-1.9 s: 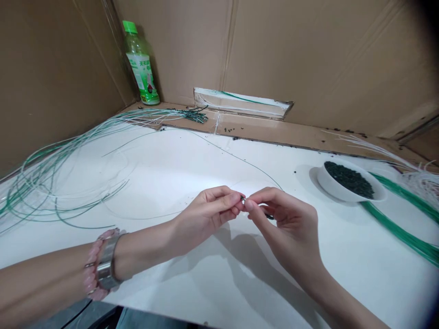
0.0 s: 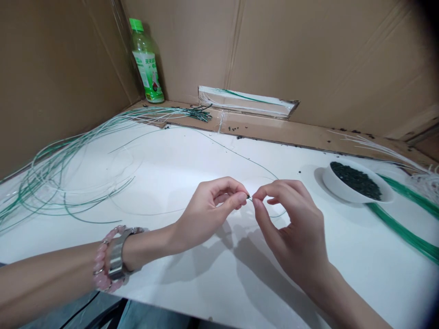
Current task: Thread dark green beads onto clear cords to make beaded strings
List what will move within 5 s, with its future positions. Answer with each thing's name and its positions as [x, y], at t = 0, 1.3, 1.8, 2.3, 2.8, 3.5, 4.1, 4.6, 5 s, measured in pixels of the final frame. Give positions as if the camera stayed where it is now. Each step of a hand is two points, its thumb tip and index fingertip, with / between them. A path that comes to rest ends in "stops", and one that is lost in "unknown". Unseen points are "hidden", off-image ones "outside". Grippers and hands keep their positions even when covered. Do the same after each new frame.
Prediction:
green and clear cord string with dark beads: [274, 217] [264, 209] [279, 188] [297, 201] [295, 202] [267, 211] [263, 212] stops
left hand: [249, 194]/[249, 201] [244, 194]/[240, 202] [262, 147]/[256, 153] [305, 174]/[303, 177] [303, 152]/[296, 153] [241, 198]/[240, 196] [241, 206]/[242, 204] stops
right hand: [259, 200]/[255, 206] [252, 203]/[250, 201] [262, 178]/[256, 180] [281, 180]/[271, 180] [276, 181]/[271, 183] [253, 203]/[248, 209] [249, 208]/[243, 212] stops

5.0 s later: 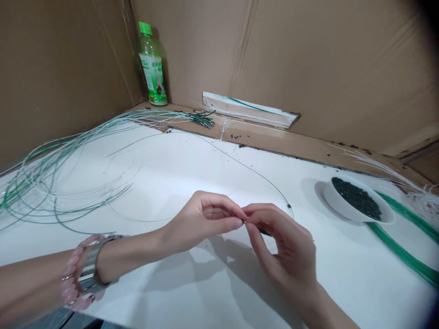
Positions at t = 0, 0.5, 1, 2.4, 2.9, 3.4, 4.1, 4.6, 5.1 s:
left hand: [243, 223]/[248, 220] [245, 223]/[246, 222] [244, 223]/[243, 224] [238, 218]/[240, 227] [234, 219]/[238, 226] [234, 219]/[239, 225] [235, 219]/[240, 225] [239, 214]/[241, 220] [238, 216]/[242, 218]
right hand: [252, 226]/[244, 232] [250, 225]/[246, 232] [251, 227]/[246, 231] [251, 224]/[247, 233] [250, 224]/[248, 236] [251, 224]/[244, 233] [255, 223]/[245, 230] [247, 221]/[252, 213] [246, 222]/[244, 225]

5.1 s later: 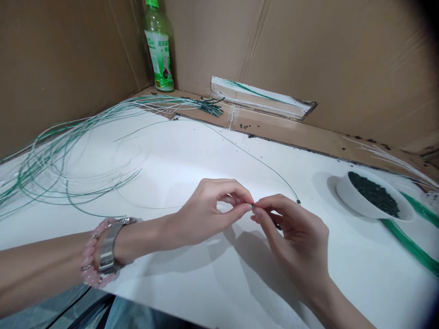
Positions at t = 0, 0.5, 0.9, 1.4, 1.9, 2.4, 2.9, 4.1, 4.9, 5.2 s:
green and clear cord string with dark beads: [277, 226] [274, 216] [276, 214] [341, 193] [434, 178] [352, 212] [291, 226] [295, 219] [307, 218] [309, 219]
left hand: [251, 206]/[254, 209] [250, 201]/[248, 211] [252, 200]/[249, 208] [288, 202]/[298, 187] [271, 217]/[289, 224] [260, 202]/[262, 197] [327, 218]/[303, 225] [317, 226]/[302, 227] [306, 230]/[294, 233] [309, 233]/[297, 235]
right hand: [258, 213]/[256, 215] [252, 208]/[249, 208] [253, 206]/[250, 208] [383, 142]/[382, 151] outside [391, 203]/[379, 205] [322, 214]/[311, 211] [325, 213]/[316, 215] [334, 213]/[324, 215] [332, 213]/[324, 216]

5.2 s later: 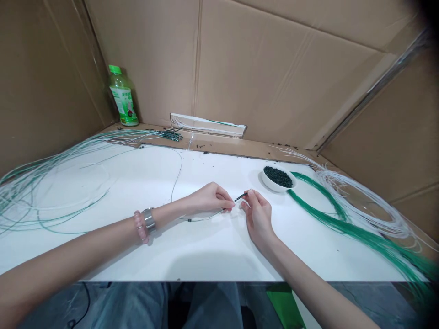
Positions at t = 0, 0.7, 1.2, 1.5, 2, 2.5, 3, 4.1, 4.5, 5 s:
green and clear cord string with dark beads: [238, 198] [225, 206] [239, 199] [241, 197] [240, 200] [238, 194] [241, 201] [236, 198] stops
left hand: [237, 205]/[234, 211] [246, 196]/[240, 203] [204, 208]/[204, 219] [188, 215]/[174, 221] [195, 199]/[191, 210] [193, 203]/[179, 207] [203, 217]/[197, 224] [216, 207]/[204, 207] [235, 205]/[237, 217] [239, 195]/[235, 209]
right hand: [248, 191]/[247, 194] [243, 191]/[241, 192] [256, 189]/[255, 190] [261, 188]/[260, 190] [260, 188]/[259, 189] [264, 188]/[263, 189] [265, 188]/[262, 188] [259, 189]/[259, 190] [248, 190]/[249, 193] [243, 193]/[241, 191]

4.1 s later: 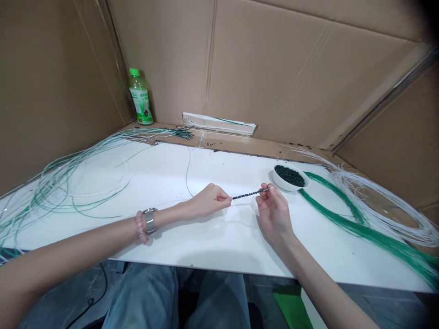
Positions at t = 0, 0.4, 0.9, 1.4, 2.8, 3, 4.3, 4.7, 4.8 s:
green and clear cord string with dark beads: [246, 195] [246, 198] [246, 197] [245, 197] [240, 198] [235, 202] outside [175, 107] [175, 120]
left hand: [226, 203]/[215, 202] [245, 201]/[247, 213] [249, 192]/[245, 205] [249, 191]/[247, 202] [244, 189]/[242, 203] [241, 179]/[245, 205] outside [32, 156]/[33, 157] [52, 164]/[53, 169]
right hand: [269, 186]/[269, 188] [258, 188]/[259, 190] [253, 190]/[251, 188] [250, 191]/[249, 195] [244, 195]/[248, 195] [245, 195]/[247, 193] [264, 4]/[266, 5] [187, 99]/[189, 98] [186, 112]/[187, 111]

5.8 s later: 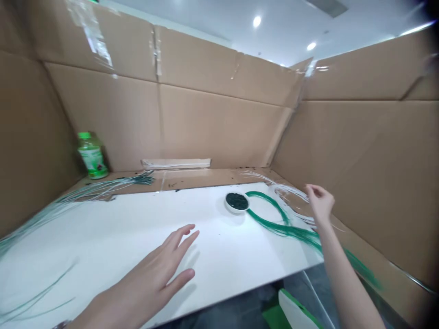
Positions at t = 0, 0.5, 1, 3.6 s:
right hand: [305, 185]/[303, 186] [301, 212]/[301, 210] [301, 211]/[300, 205] [309, 191]/[307, 190]

